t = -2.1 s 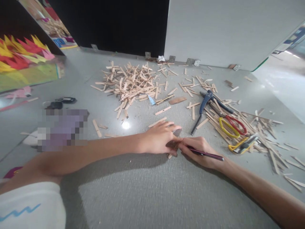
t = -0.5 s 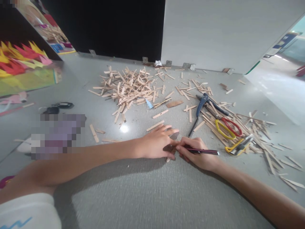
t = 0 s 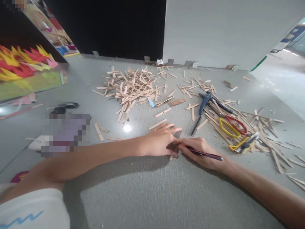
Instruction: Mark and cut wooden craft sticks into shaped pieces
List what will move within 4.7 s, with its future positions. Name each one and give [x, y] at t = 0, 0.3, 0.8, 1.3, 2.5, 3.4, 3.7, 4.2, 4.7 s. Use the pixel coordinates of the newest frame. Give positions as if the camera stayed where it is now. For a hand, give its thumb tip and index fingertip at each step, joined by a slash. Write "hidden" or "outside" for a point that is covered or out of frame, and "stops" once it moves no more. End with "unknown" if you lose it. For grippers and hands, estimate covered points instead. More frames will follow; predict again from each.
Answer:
right hand: [179, 146]/[181, 154] [179, 145]/[186, 154] [178, 145]/[185, 154] [179, 147]/[179, 154] [179, 146]/[185, 154] [180, 145]/[188, 154] [179, 144]/[187, 154] [179, 147]/[183, 155] [180, 145]/[187, 154]

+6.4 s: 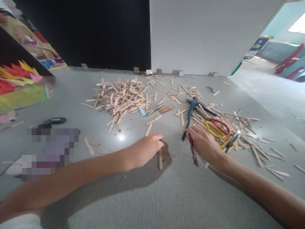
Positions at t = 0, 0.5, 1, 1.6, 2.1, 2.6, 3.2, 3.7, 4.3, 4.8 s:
maroon pen: [193, 149] [183, 141] stops
marked wooden craft stick: [161, 158] [161, 164] [165, 143] [159, 139] [153, 150] [152, 159] [154, 164] [153, 167] [154, 161] [158, 159]
red and yellow handled scissors: [213, 125] [211, 125] [216, 120] [232, 115] hidden hidden [196, 179] [198, 178] [195, 172] [196, 170]
left hand: [161, 148]/[160, 155] [158, 155]/[158, 161] [164, 132]/[160, 138] [154, 117]/[154, 131] [157, 123]/[155, 130] [157, 130]/[157, 137] [163, 135]/[158, 141] [167, 137]/[159, 142] [161, 137]/[159, 144] [163, 140]/[158, 144]
right hand: [189, 134]/[186, 139] [213, 125]/[212, 125] [218, 123]/[217, 124] [223, 116]/[219, 127] unknown

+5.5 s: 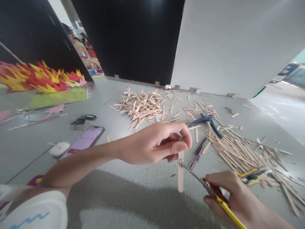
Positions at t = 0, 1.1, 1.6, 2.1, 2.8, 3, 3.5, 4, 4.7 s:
maroon pen: [196, 158] [196, 158] [196, 158] [196, 158] [201, 149] [203, 144] [198, 148] [193, 151] [192, 151]
marked wooden craft stick: [181, 167] [191, 140] [182, 131] [180, 147] [175, 147] [174, 144] [173, 139] [176, 140] [176, 141]
red and yellow handled scissors: [213, 194] hidden [226, 147] [236, 150] stops
slim black pen: [201, 146] [201, 146] [201, 146] [201, 146] [192, 144] [181, 151] stops
left hand: [191, 147]/[186, 150] [190, 156]/[193, 144] [187, 148]/[184, 137] [184, 153]/[182, 150] [182, 153]/[177, 147] [180, 152]/[175, 146] [180, 146]/[175, 140] [183, 146]/[178, 144] [181, 148]/[181, 143]

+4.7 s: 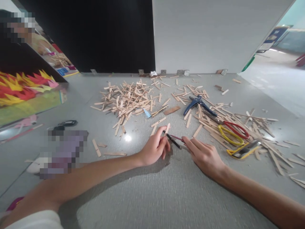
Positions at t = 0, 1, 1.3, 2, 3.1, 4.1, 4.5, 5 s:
marked wooden craft stick: [167, 130] [168, 131] [169, 131] [171, 135] stops
left hand: [172, 136]/[172, 131] [174, 137]/[172, 132] [174, 138]/[173, 131] [175, 142]/[177, 134] [174, 143]/[176, 133] stops
right hand: [188, 145]/[179, 138] [193, 145]/[180, 134] [195, 146]/[178, 134] [195, 146]/[188, 150] [187, 142]/[187, 148] [189, 144]/[185, 148] stops

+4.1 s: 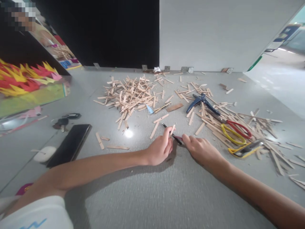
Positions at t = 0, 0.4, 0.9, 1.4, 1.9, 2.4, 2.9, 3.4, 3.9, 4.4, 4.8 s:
marked wooden craft stick: [172, 131] [174, 132] [174, 131] [174, 132] [177, 135] [173, 132] stops
right hand: [190, 141]/[186, 145] [190, 141]/[186, 145] [190, 141]/[187, 145] [190, 141]/[187, 145] [194, 146]/[189, 149] [186, 138]/[185, 143] [184, 138]/[184, 142] [186, 139]/[183, 142] [188, 140]/[183, 142] [187, 142]/[182, 143] [187, 143]/[183, 144]

